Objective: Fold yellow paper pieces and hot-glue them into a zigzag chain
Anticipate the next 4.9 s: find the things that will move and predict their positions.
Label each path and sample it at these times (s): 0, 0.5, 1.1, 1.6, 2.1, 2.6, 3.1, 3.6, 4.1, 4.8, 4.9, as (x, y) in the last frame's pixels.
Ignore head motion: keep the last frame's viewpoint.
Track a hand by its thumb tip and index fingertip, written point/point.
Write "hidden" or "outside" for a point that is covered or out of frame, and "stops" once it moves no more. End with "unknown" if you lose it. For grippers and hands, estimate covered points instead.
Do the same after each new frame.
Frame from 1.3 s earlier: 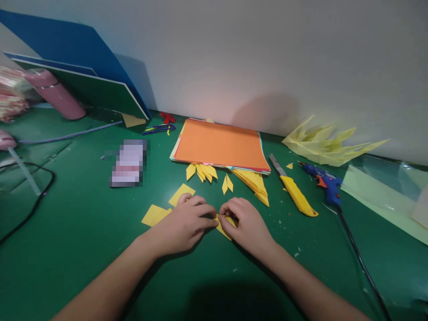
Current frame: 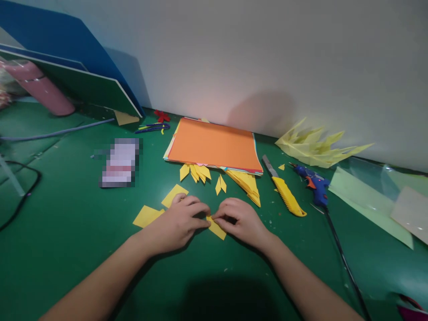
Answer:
right hand: (215, 217)/(215, 223) (213, 220)/(212, 225) (214, 221)/(212, 225) (214, 223)/(211, 225) (217, 216)/(216, 222) (214, 217)/(213, 221) (213, 219)/(213, 225) (213, 221)/(214, 227) (214, 221)/(214, 227) (220, 222)/(223, 232) (223, 222)/(225, 232)

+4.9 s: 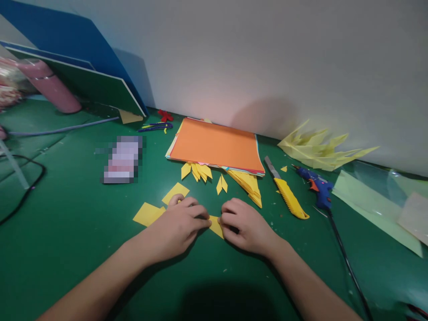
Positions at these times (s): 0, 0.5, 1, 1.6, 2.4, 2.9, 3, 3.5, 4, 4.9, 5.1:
small yellow folded paper piece: (217, 226) (219, 227) (212, 218) (211, 217) (213, 214) (213, 214) (213, 214) (213, 212) (214, 213) (215, 210) (215, 209)
left hand: (200, 224)/(212, 229) (200, 223)/(213, 227) (199, 221)/(202, 230) (201, 221)/(208, 229) (210, 224)/(212, 226) (206, 223)/(210, 222) (206, 223)/(210, 221) (209, 220)/(210, 222) (209, 221)/(209, 222) (206, 228)/(223, 226) (206, 236)/(226, 225)
right hand: (223, 221)/(225, 232) (230, 223)/(234, 233) (216, 224)/(209, 225) (216, 227)/(210, 227) (215, 227)/(212, 231) (216, 220)/(216, 225) (217, 220)/(216, 225) (216, 217)/(215, 221) (216, 215)/(216, 220) (231, 202)/(220, 198) (225, 204)/(219, 199)

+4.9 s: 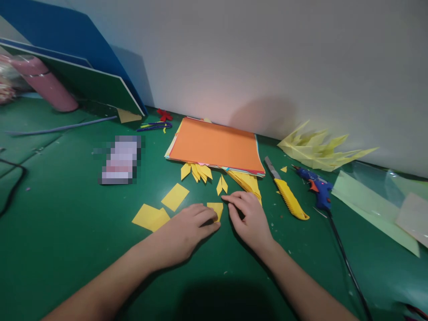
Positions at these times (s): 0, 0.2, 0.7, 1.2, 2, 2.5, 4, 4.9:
right hand: (231, 203)/(220, 199) (225, 205)/(219, 200) (221, 208)/(219, 207) (222, 204)/(219, 208) (219, 207)/(216, 210) (218, 210)/(214, 213) (222, 208)/(219, 214) (221, 214)/(216, 217)

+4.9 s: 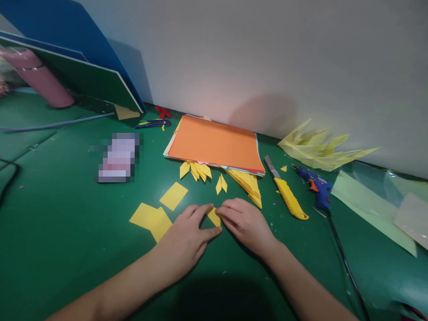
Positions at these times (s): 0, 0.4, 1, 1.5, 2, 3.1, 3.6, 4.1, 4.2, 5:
small yellow folded paper piece: (215, 217) (215, 217) (215, 215) (202, 214) (201, 218) stops
left hand: (205, 233)/(221, 230) (206, 233)/(222, 229) (204, 231)/(222, 231) (199, 209)/(191, 209) (199, 208)/(196, 214) (198, 205)/(198, 209) (199, 212)/(197, 217) (197, 212)/(195, 219) (197, 212)/(194, 220) (198, 217)/(202, 221)
right hand: (220, 213)/(215, 216) (225, 214)/(217, 217) (226, 212)/(215, 213) (206, 226)/(201, 210) stops

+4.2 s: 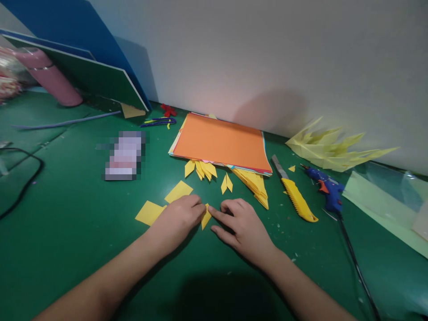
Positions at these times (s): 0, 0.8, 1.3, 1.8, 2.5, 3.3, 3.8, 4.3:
small yellow folded paper piece: (205, 217) (206, 217) (212, 216) (214, 215) stops
left hand: (202, 211)/(198, 218) (203, 216)/(207, 220) (207, 217)/(212, 219) (207, 216)/(212, 220) (205, 220)/(218, 220) stops
right hand: (212, 225)/(207, 209) (212, 224)/(207, 209) (213, 221)/(210, 208) (223, 218)/(211, 207) (221, 211)/(215, 206) (220, 212)/(219, 215) stops

